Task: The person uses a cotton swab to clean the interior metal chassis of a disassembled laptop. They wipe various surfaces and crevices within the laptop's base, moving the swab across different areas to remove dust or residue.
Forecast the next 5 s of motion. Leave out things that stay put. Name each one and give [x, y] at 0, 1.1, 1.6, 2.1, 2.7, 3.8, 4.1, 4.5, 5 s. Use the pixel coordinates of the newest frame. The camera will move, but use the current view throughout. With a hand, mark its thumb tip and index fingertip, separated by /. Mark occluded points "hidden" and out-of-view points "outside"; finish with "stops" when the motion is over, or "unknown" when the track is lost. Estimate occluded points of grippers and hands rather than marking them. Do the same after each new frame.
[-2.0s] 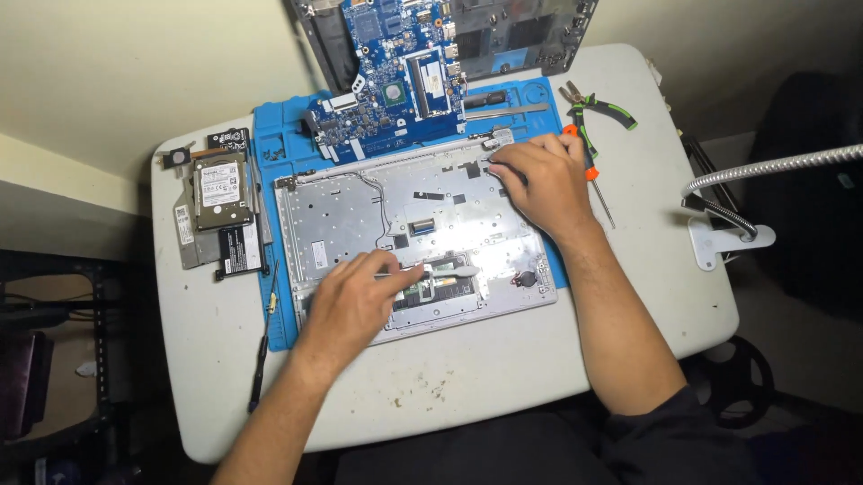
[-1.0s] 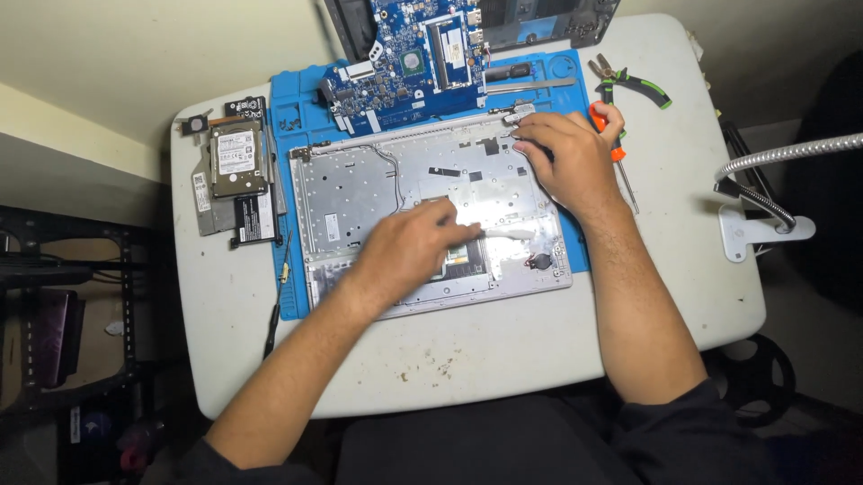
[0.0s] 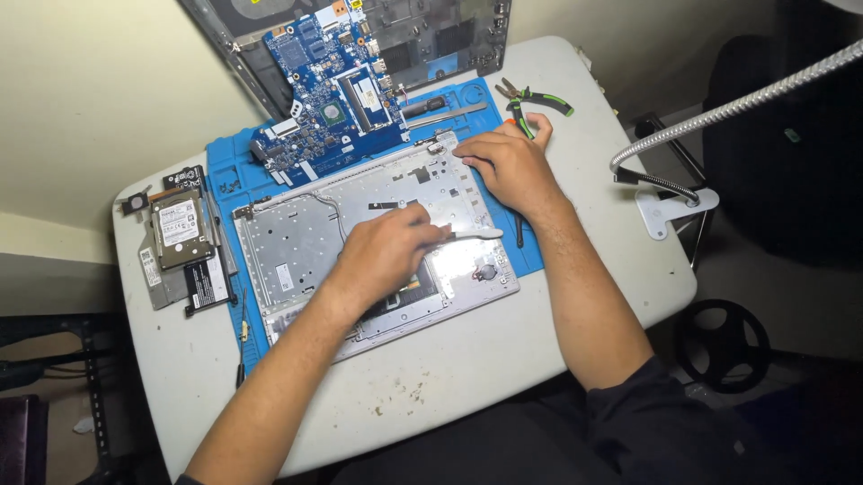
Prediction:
white toothbrush-style cleaning brush: [458, 234] [435, 210] [454, 227] [416, 172] [407, 156] [391, 164] [366, 172] [308, 196] [296, 196]
left hand: [424, 237]/[439, 242] [416, 227]/[425, 231] [420, 233]/[430, 235] [402, 195]/[413, 189] [387, 179]/[401, 172] [371, 177]/[380, 175] [347, 187]/[357, 185] [291, 213]/[299, 211] [278, 213]/[288, 211]
right hand: [464, 159]/[461, 155] [464, 160]/[460, 159] [466, 158]/[461, 156] [476, 155]/[463, 130] [471, 156]/[466, 131] [462, 164]/[458, 140] [458, 178]/[457, 156] [449, 183]/[455, 158] [452, 183]/[458, 159]

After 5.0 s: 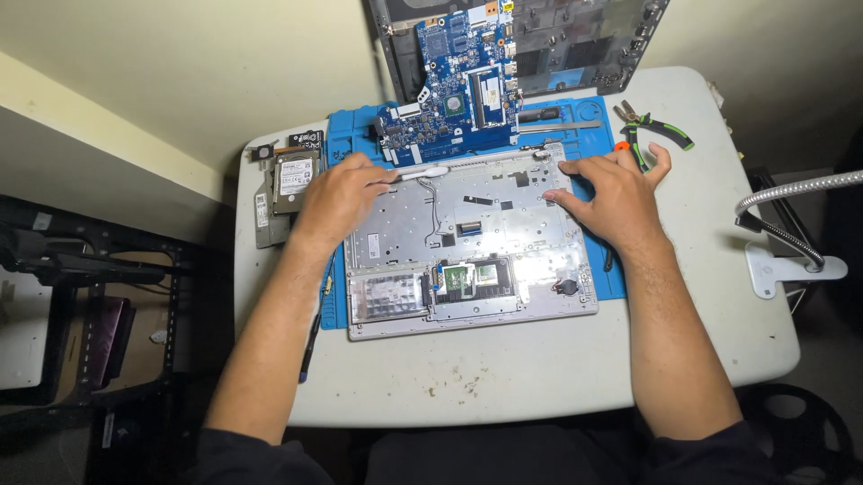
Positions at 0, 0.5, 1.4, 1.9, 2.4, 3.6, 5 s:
white toothbrush-style cleaning brush: [406, 175] [425, 176] [359, 192] [350, 198] [340, 203] [334, 215] [352, 200]
left hand: [387, 188]/[395, 187] [402, 188]/[409, 187] [343, 203]/[348, 194] [332, 208]/[338, 201] [324, 215]/[327, 203] [331, 263]/[327, 228] [347, 240]/[352, 213]
right hand: [553, 194]/[565, 171] [552, 194]/[564, 173] [546, 199]/[564, 177] [548, 198]/[565, 176] [548, 197]/[565, 174] [494, 235]/[492, 193] [493, 231]/[486, 194]

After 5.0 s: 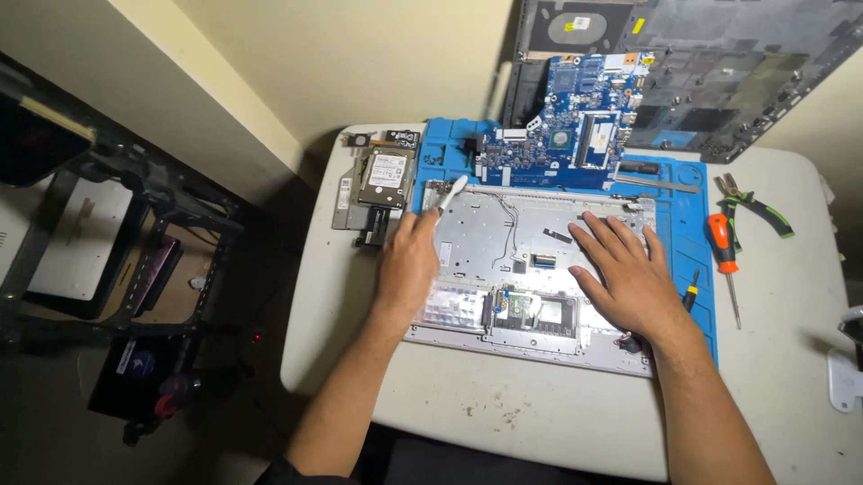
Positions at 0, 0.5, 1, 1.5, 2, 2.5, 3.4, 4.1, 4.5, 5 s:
white toothbrush-style cleaning brush: [442, 206] [458, 204] [489, 218] [468, 200] [430, 224] [452, 282] [452, 291] [426, 288] [435, 292] [418, 307]
left hand: [428, 244]/[438, 219] [440, 233]/[451, 216] [467, 236]/[476, 220] [452, 229]/[460, 211] [418, 249]/[427, 232] [423, 303]/[439, 289] [424, 306]/[441, 297] [401, 306]/[418, 297] [408, 310]/[419, 305] [393, 321]/[408, 315]

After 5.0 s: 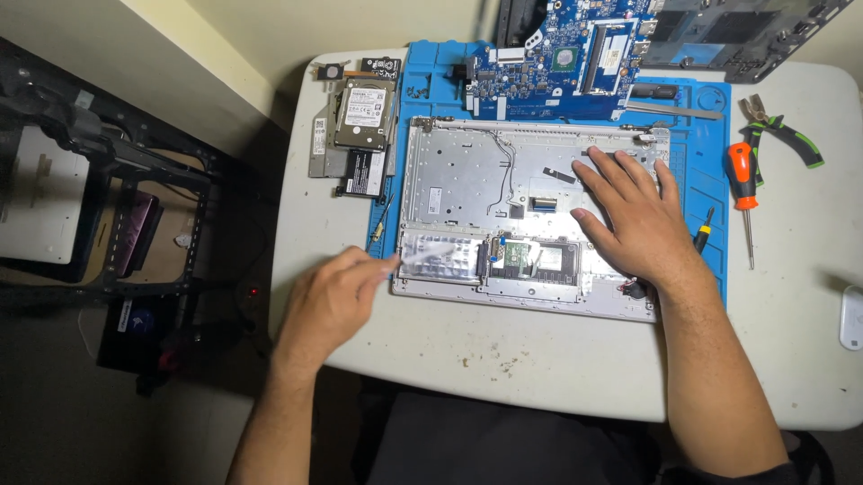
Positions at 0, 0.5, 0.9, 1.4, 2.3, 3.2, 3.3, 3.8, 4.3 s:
white toothbrush-style cleaning brush: [407, 260] [381, 252] [400, 277] [418, 279] [408, 271] [381, 242] [396, 239] [415, 246] [426, 259]
left hand: [380, 277]/[397, 269] [354, 271]/[367, 252] [370, 289]/[382, 272] [397, 286]/[403, 277] [390, 273]/[394, 272] [366, 253]/[374, 240] [375, 252]/[381, 242] [393, 257]/[399, 257] [401, 258]/[404, 260]

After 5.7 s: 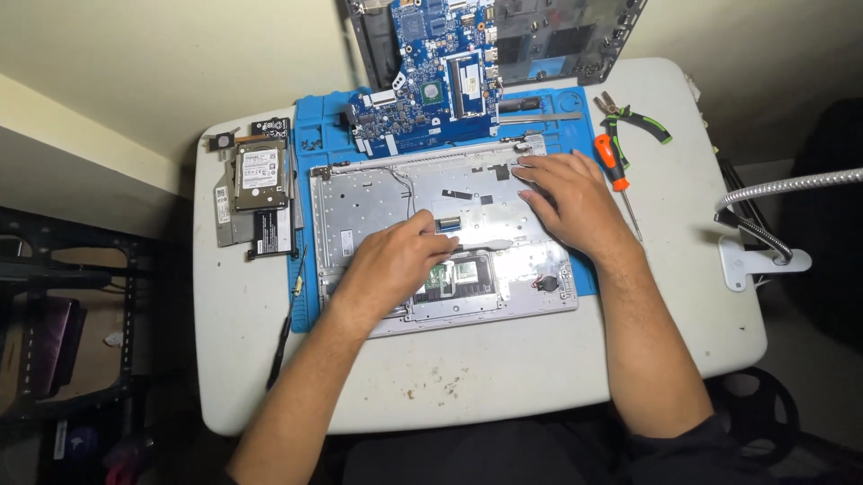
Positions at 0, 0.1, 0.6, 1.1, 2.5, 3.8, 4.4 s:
white toothbrush-style cleaning brush: [467, 247] [459, 248] [462, 252] [480, 257] [532, 226] [448, 211] [351, 241]
left hand: [442, 257]/[446, 258] [436, 257]/[440, 257] [443, 261]/[446, 260] [459, 261]/[464, 260] [509, 227]/[515, 226] [431, 226]/[434, 218] [345, 267]/[346, 254]
right hand: [524, 194]/[519, 175] [524, 195]/[521, 176] [521, 194]/[522, 179] [520, 195]/[522, 180] [545, 177]/[547, 172] [550, 194]/[550, 185] [551, 193]/[552, 186]

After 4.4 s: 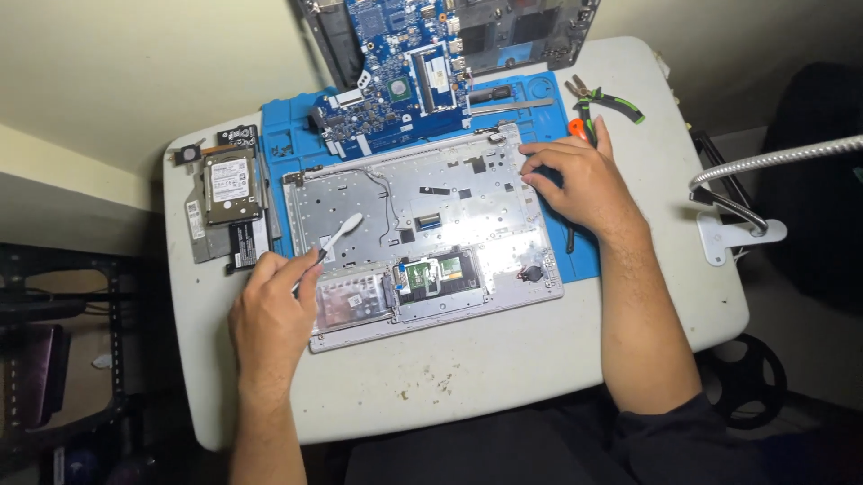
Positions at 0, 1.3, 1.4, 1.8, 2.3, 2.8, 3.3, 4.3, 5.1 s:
white toothbrush-style cleaning brush: [326, 247] [339, 258] [341, 263] [326, 266] [323, 279] [356, 267] [409, 228] [393, 236] [402, 253]
left hand: [323, 273]/[323, 260] [324, 279]/[325, 270] [330, 285]/[330, 276] [319, 290]/[317, 274] [316, 306]/[314, 286] [343, 290]/[345, 275] [383, 238]/[387, 239] [367, 246]/[369, 248] [377, 260]/[381, 258]
right hand: [525, 181]/[525, 174] [479, 197]/[477, 179] [471, 207]/[469, 190] [447, 248]/[441, 220] [448, 258]/[441, 223] [437, 257]/[428, 210] stops

